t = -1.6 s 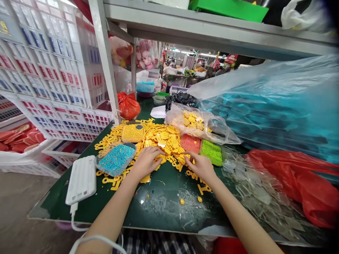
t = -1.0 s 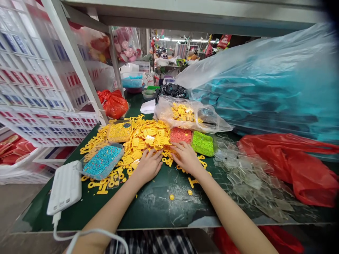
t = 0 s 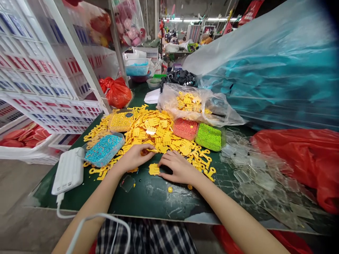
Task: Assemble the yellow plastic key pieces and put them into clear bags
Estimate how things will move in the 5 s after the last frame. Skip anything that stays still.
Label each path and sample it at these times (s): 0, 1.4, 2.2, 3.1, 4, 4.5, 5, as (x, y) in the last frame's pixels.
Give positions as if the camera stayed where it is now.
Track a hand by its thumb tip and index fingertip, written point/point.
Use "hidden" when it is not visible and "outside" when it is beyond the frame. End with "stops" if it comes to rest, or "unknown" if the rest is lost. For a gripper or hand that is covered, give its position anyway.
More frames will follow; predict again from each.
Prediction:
left hand: (155, 153)/(156, 153) (158, 160)/(154, 159) (106, 147)/(107, 147) (127, 141)/(126, 143) (160, 162)/(159, 162) (159, 163)/(162, 161) (126, 124)/(127, 126)

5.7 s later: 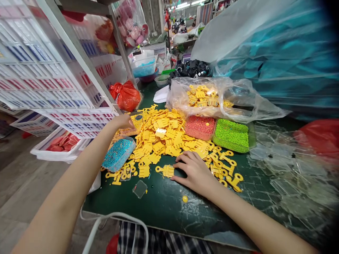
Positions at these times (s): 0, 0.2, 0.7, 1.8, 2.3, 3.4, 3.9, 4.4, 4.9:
left hand: (135, 129)/(131, 128) (145, 123)/(141, 124) (173, 168)/(173, 169) (166, 165)/(165, 167) (167, 165)/(165, 168) (132, 118)/(131, 120) (168, 168)/(165, 170) (166, 166)/(164, 169) (170, 166)/(168, 168)

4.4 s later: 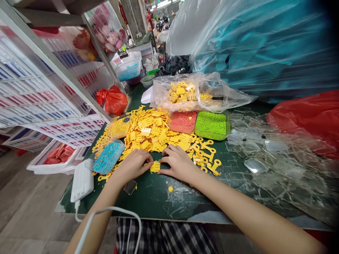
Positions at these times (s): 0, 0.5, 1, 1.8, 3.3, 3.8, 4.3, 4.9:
left hand: (152, 162)/(151, 165) (156, 162)/(155, 164) (177, 120)/(176, 122) (188, 125)/(186, 127) (157, 169)/(159, 169) (150, 163)/(155, 162) (152, 166)/(159, 163) (153, 166)/(159, 163)
right hand: (158, 174)/(160, 163) (157, 173)/(160, 164) (157, 173)/(162, 163) (158, 171)/(161, 159) (181, 127)/(184, 126) (174, 127)/(175, 129) (156, 169)/(155, 169) (156, 167)/(155, 167)

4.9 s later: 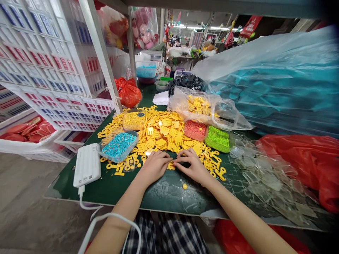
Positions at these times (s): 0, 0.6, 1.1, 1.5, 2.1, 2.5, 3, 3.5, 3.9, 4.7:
right hand: (174, 164)/(171, 164) (208, 128)/(207, 128) (226, 145)/(224, 142) (222, 147)/(221, 144) unknown

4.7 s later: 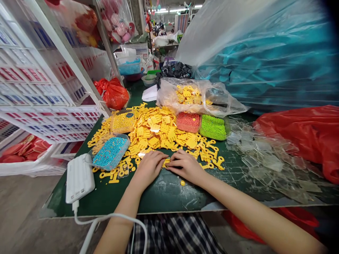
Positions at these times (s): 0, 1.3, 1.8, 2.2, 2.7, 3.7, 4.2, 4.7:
clear plastic cover: hidden hidden hidden hidden (240, 137) (178, 167) (169, 167) (167, 164)
left hand: (165, 160)/(168, 158) (165, 159)/(167, 158) (165, 159)/(167, 160) (164, 159)/(167, 159) (165, 160)/(167, 159) (174, 172)/(172, 154) (175, 174)/(169, 163) (169, 164)/(169, 159)
right hand: (166, 168)/(165, 168) (233, 134)/(233, 135) (235, 141)/(232, 138) (250, 133)/(249, 134) (233, 139)/(238, 132) (177, 161)/(182, 166) (171, 161)/(170, 171) (171, 163)/(173, 171)

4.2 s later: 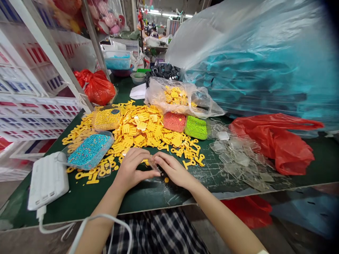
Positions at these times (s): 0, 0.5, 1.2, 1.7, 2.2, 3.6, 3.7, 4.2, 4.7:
left hand: (159, 170)/(154, 160) (153, 162)/(153, 156) (152, 166)/(150, 155) (151, 164)/(151, 155) (149, 162)/(151, 156) (142, 146)/(144, 142) (139, 144)/(141, 140) (142, 144)/(144, 141) (159, 151)/(161, 149)
right hand: (155, 157)/(154, 168) (156, 160)/(157, 168) (154, 163)/(153, 156) (155, 164)/(152, 156) (154, 164)/(154, 157) (173, 129)/(172, 127) (172, 141)/(172, 135) (174, 141)/(173, 135) (175, 138)/(170, 131)

